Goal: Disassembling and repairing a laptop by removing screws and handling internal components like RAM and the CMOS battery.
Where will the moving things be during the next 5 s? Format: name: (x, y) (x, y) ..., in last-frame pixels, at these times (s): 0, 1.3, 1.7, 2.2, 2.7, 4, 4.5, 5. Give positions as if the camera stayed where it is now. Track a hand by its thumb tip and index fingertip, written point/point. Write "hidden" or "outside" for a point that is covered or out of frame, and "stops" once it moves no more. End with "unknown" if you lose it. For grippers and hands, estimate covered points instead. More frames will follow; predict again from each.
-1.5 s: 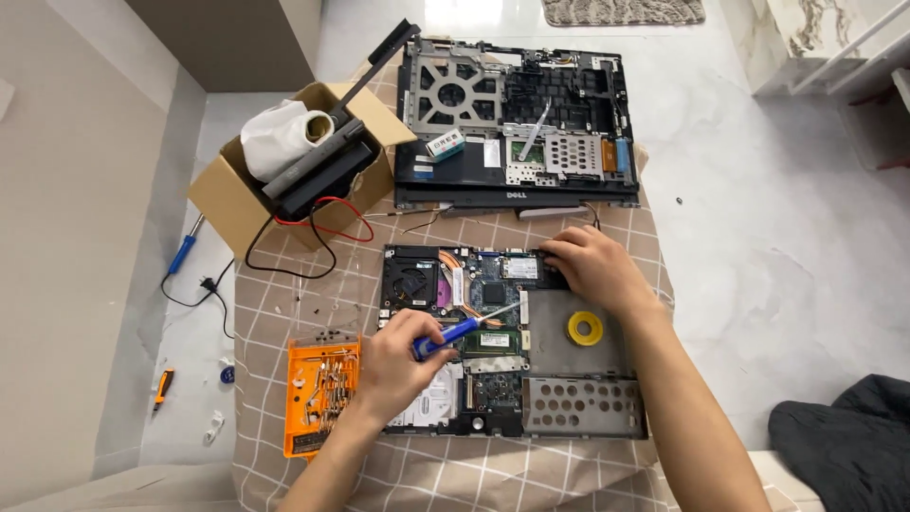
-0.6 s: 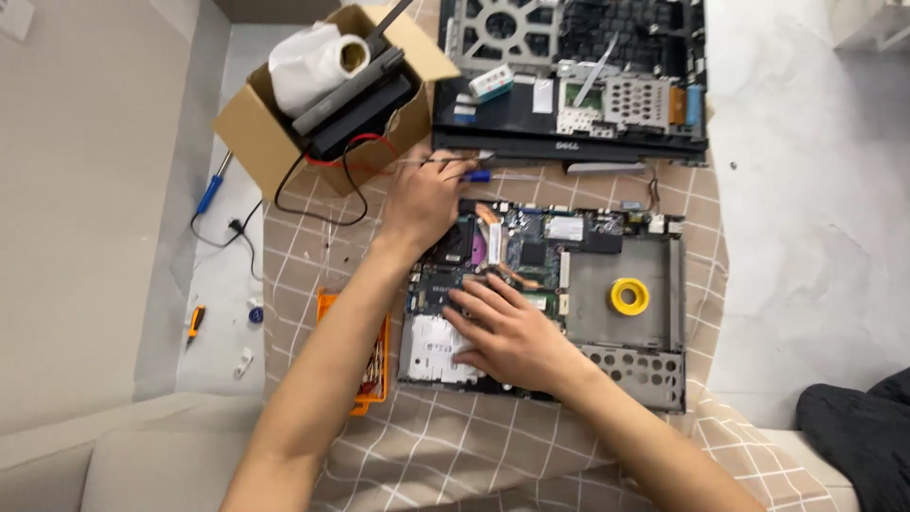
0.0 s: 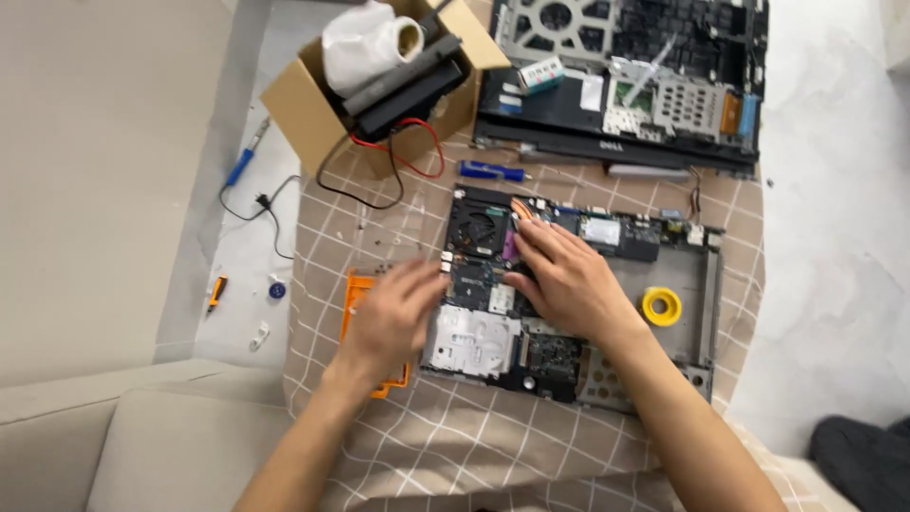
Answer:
perforated metal card cage with orange ribbon cable: (694, 107) (694, 107) (694, 107) (694, 107) (694, 107) (562, 306) (507, 323) (477, 331)
roll of white plastic bags: (370, 44) hidden outside outside (387, 51) (384, 83) stops
long dark grey laptop battery: (402, 75) (396, 21) outside outside (391, 76) (413, 111) stops
black multimeter with red and black leads: (412, 98) (391, 104) (408, 100) (401, 93) (399, 103) (431, 123) stops
left hand: (436, 294)/(451, 277) (362, 75)/outside (354, 43)/outside (357, 60)/outside (371, 45)/(375, 72) (618, 410)/(625, 271) (508, 397)/(504, 285) (455, 366)/(482, 293)
right hand: (504, 275)/(515, 234) (422, 114)/(420, 72) (432, 131)/(437, 112) (434, 138)/(455, 112) (413, 138)/(431, 68) (607, 361)/(659, 281) (594, 390)/(641, 336) (534, 364)/(541, 348)

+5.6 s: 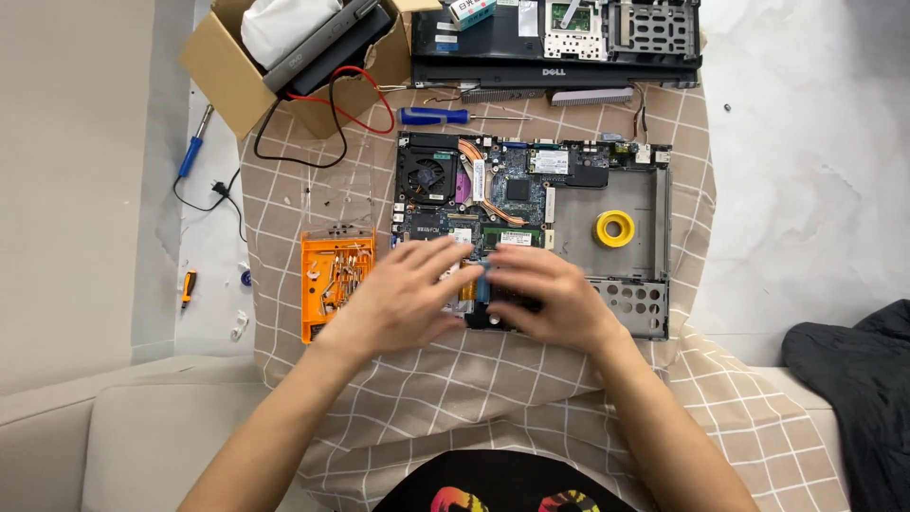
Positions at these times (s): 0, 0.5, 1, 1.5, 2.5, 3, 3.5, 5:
perforated metal card cage with orange ribbon cable: (452, 289) (458, 285) (484, 346) (505, 345) (472, 295) (472, 306) hidden (449, 300)
left hand: (459, 323)/(481, 263) (482, 296)/(491, 260) (480, 404)/(474, 340) (528, 396)/(498, 352) (485, 306)/(490, 282) (490, 303)/(491, 289) (499, 294)/(486, 289) outside
right hand: (491, 303)/(489, 278) (552, 249)/(538, 232) (554, 254)/(539, 237) (487, 395)/(499, 275) (543, 250)/(548, 221) (542, 250)/(541, 233) (526, 262)/(526, 253) (500, 362)/(495, 318)

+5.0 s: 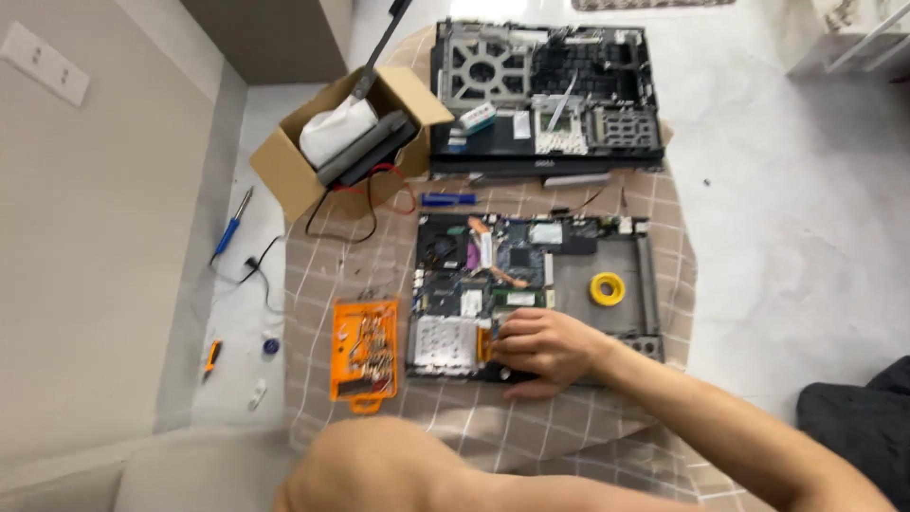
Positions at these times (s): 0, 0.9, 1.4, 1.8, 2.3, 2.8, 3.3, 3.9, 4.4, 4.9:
left hand: outside/(773, 482) (479, 322)/(478, 249) (480, 343)/(475, 250) (482, 341)/(474, 250) (487, 343)/(477, 248) (483, 354)/(478, 249) (481, 364)/(478, 250) (480, 343)/(477, 251) (475, 355)/(485, 259) (476, 363)/(488, 267)
right hand: (495, 398)/(489, 361) (498, 276)/(513, 252) (495, 212)/(504, 203) (492, 216)/(505, 217) stops

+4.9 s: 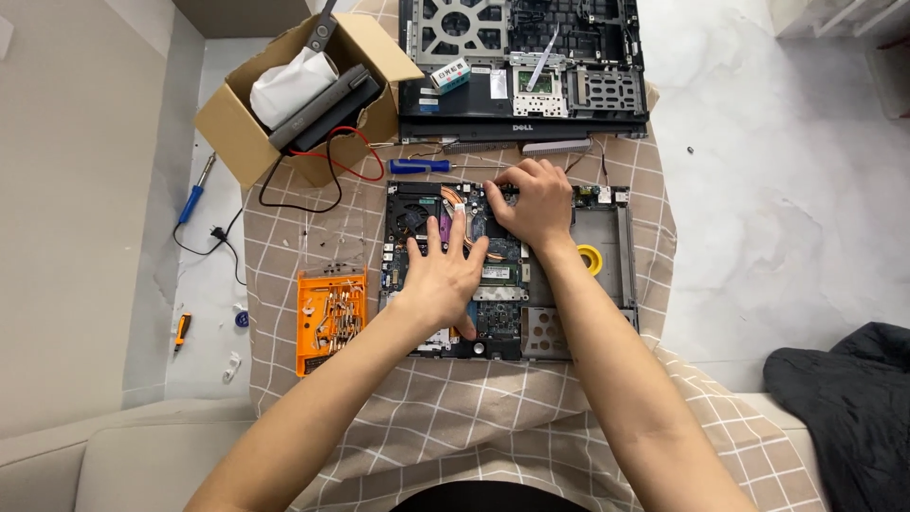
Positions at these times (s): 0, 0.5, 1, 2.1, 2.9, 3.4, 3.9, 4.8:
left hand: (466, 341)/(480, 239) (466, 320)/(485, 248) (463, 318)/(475, 245) (395, 345)/(394, 279) (337, 263)/(336, 255) (426, 160)/(429, 165) (312, 265)/(320, 267) (397, 162)/(402, 163)
right hand: (491, 185)/(500, 187) (491, 185)/(501, 187) (490, 186)/(499, 188) (407, 345)/(404, 334) (406, 346)/(394, 334) (410, 342)/(399, 332) stops

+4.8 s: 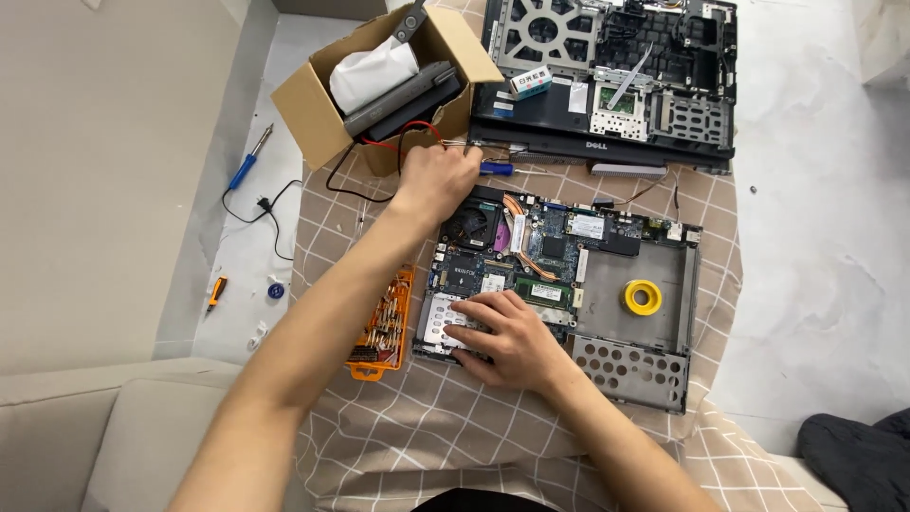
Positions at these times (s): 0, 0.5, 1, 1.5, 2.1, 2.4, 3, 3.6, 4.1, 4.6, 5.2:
blue and grey screwdriver: (495, 168) (292, 189) (319, 238) (336, 248) (361, 279) (383, 285) (412, 313) (303, 314) (348, 327) (391, 353) (333, 373)
left hand: (460, 157)/(465, 159) (239, 182)/(225, 155) (317, 237)/(300, 205) (327, 249)/(310, 222) (278, 272)/(269, 222) (291, 274)/(280, 227) (425, 318)/(413, 286) (221, 298)/(214, 256) (254, 321)/(247, 272) (303, 399)/(275, 356) (317, 429)/(271, 399)
right hand: (453, 347)/(447, 331) (453, 344)/(445, 328) (450, 347)/(444, 331) (450, 347)/(444, 331) (492, 339)/(505, 289) (512, 336)/(521, 325) (438, 389)/(443, 388) (474, 368)/(492, 359) (528, 372)/(549, 364) (584, 316)/(573, 306) (532, 303)/(545, 313)

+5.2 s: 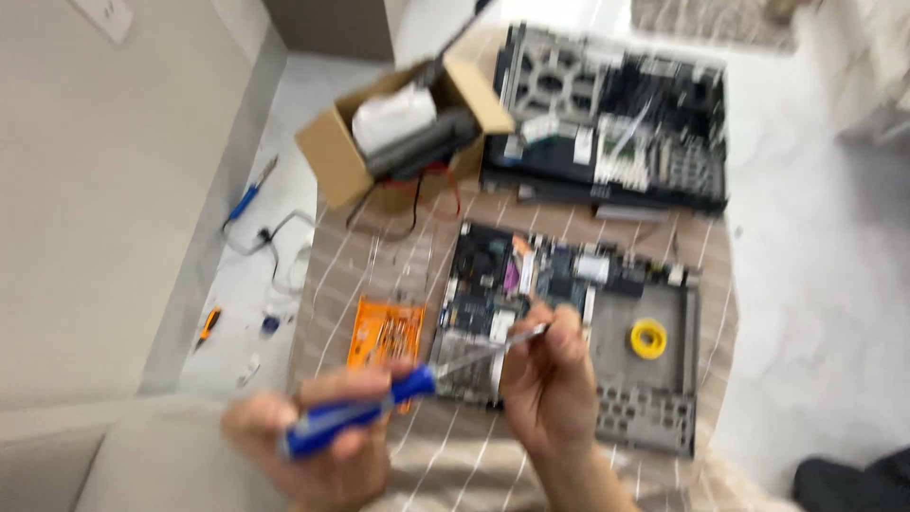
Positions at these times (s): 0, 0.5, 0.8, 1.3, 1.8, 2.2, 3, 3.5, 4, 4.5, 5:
blue and grey screwdriver: (394, 391) (244, 310) (240, 315) (355, 328) (465, 317) (478, 317) (418, 307) (399, 307) (389, 311) (397, 284) (334, 279)
left hand: (368, 447)/(324, 417) (229, 327)/(190, 323) (211, 331)/(175, 325) (341, 317)/(284, 298) (476, 317)/(442, 283) (491, 326)/(469, 282) (427, 306)/(389, 269) (410, 305)/(370, 269) (403, 304)/(353, 266) (407, 277)/(365, 250) (299, 266)/(301, 266)
right hand: (562, 326)/(573, 336) (422, 232)/(429, 233) (394, 240)/(400, 234) (490, 408)/(488, 347) (497, 390)/(501, 354) (497, 395)/(499, 351) (479, 379)/(485, 336) (454, 388)/(454, 350) (460, 383)/(455, 346) (458, 370)/(462, 336) (488, 360)/(494, 329)

